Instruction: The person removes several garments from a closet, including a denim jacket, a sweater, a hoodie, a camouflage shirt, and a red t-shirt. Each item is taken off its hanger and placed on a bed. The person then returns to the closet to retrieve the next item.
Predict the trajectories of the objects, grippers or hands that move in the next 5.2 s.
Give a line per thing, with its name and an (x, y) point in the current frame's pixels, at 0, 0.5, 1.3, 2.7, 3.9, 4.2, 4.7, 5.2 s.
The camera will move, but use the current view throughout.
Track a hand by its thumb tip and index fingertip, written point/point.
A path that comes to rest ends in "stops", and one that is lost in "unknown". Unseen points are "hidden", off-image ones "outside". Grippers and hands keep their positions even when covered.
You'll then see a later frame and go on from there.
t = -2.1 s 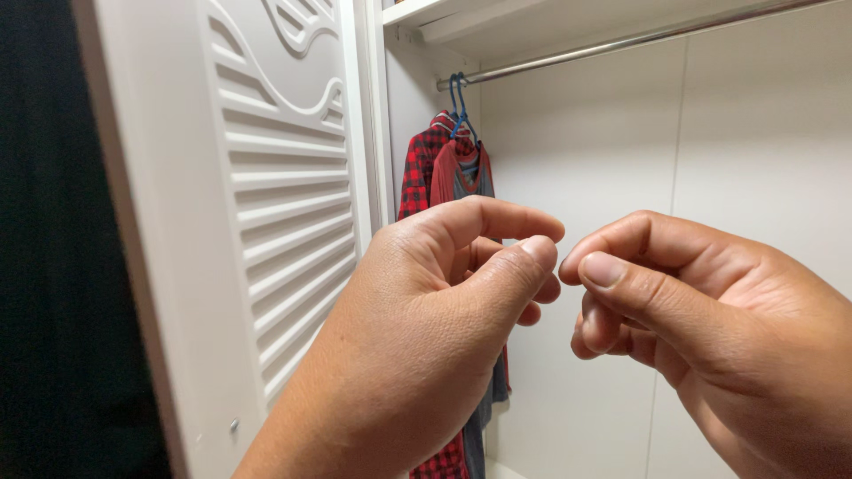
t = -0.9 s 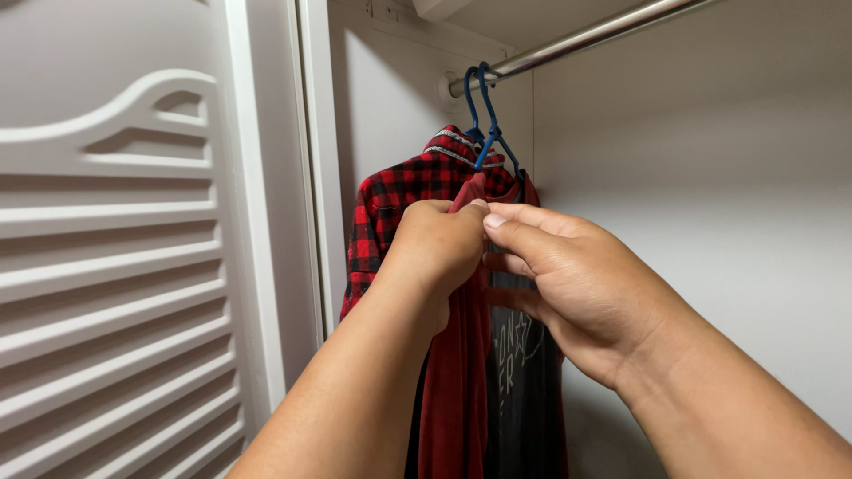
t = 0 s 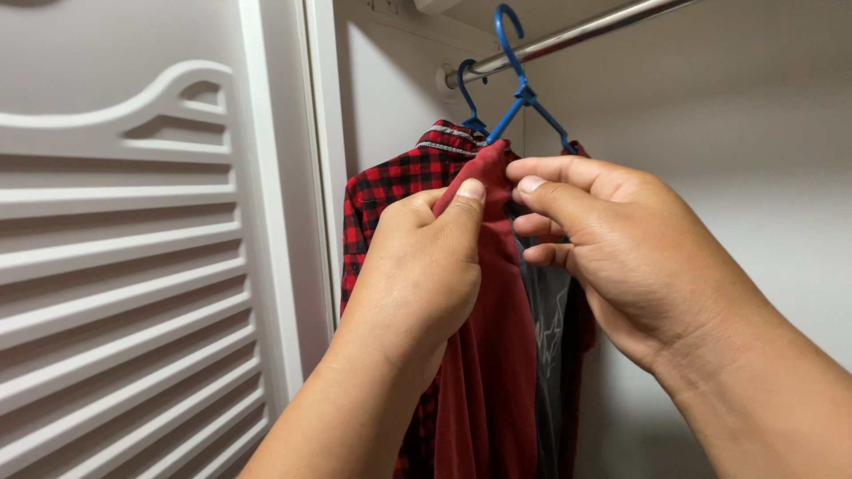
gray and red raglan shirt on blue hanger: (513, 326) outside hidden hidden hidden hidden hidden hidden
left hand: (474, 178)/(512, 212) (523, 348)/(563, 417) unknown
right hand: (529, 182)/(507, 177) (634, 219)/(612, 235) unknown

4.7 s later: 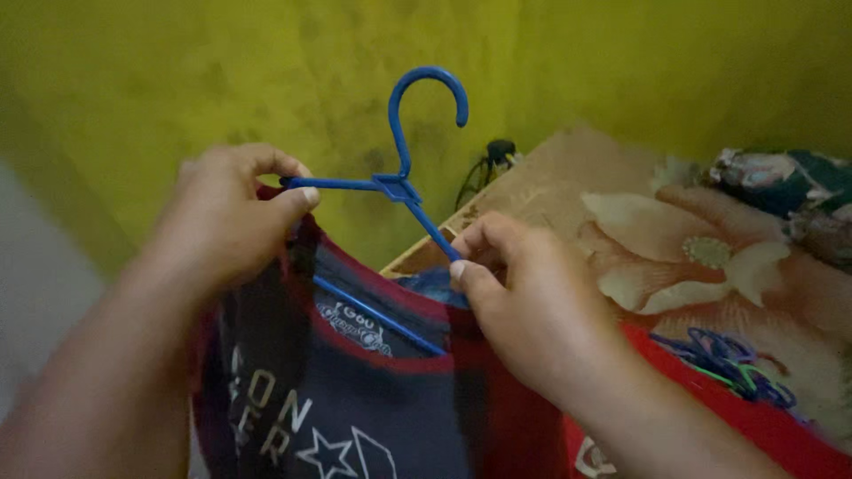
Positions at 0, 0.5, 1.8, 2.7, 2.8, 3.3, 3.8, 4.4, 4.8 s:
gray and red raglan shirt on blue hanger: (373, 399) (399, 379) (395, 332) (339, 430) (339, 430) (339, 430) (339, 430) hidden hidden
left hand: (310, 197)/(300, 185) (387, 250)/(378, 236) (492, 317)/(493, 292) (565, 293)/(560, 260) (588, 292)/(580, 268) unknown
right hand: (462, 272)/(461, 261) (482, 307)/(483, 295) (498, 326)/(493, 307) (582, 317)/(554, 289) (603, 319)/(570, 287) unknown

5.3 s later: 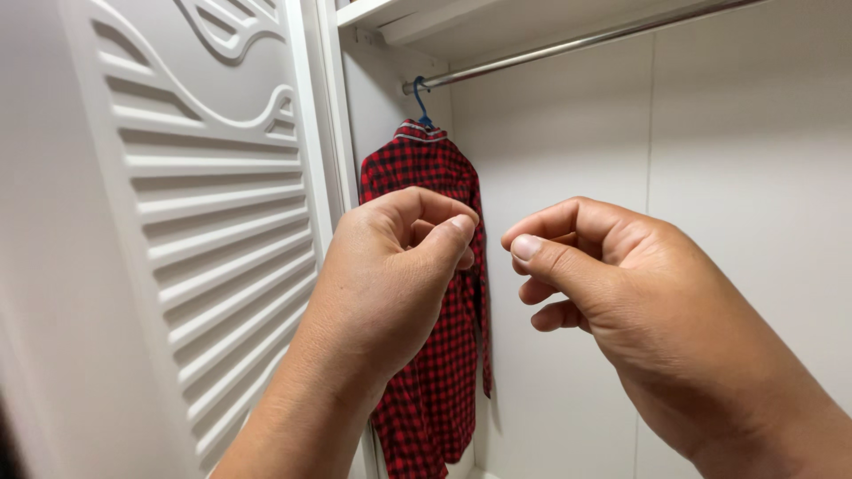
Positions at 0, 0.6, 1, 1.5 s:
red and black plaid shirt on blue hanger: (437, 313) (437, 313) (430, 225) (443, 219)
left hand: (464, 220)/(472, 229) (396, 170)/(370, 148) (404, 152)/(395, 155) (412, 151)/(413, 162)
right hand: (520, 240)/(506, 255) (465, 168)/(457, 177) stops

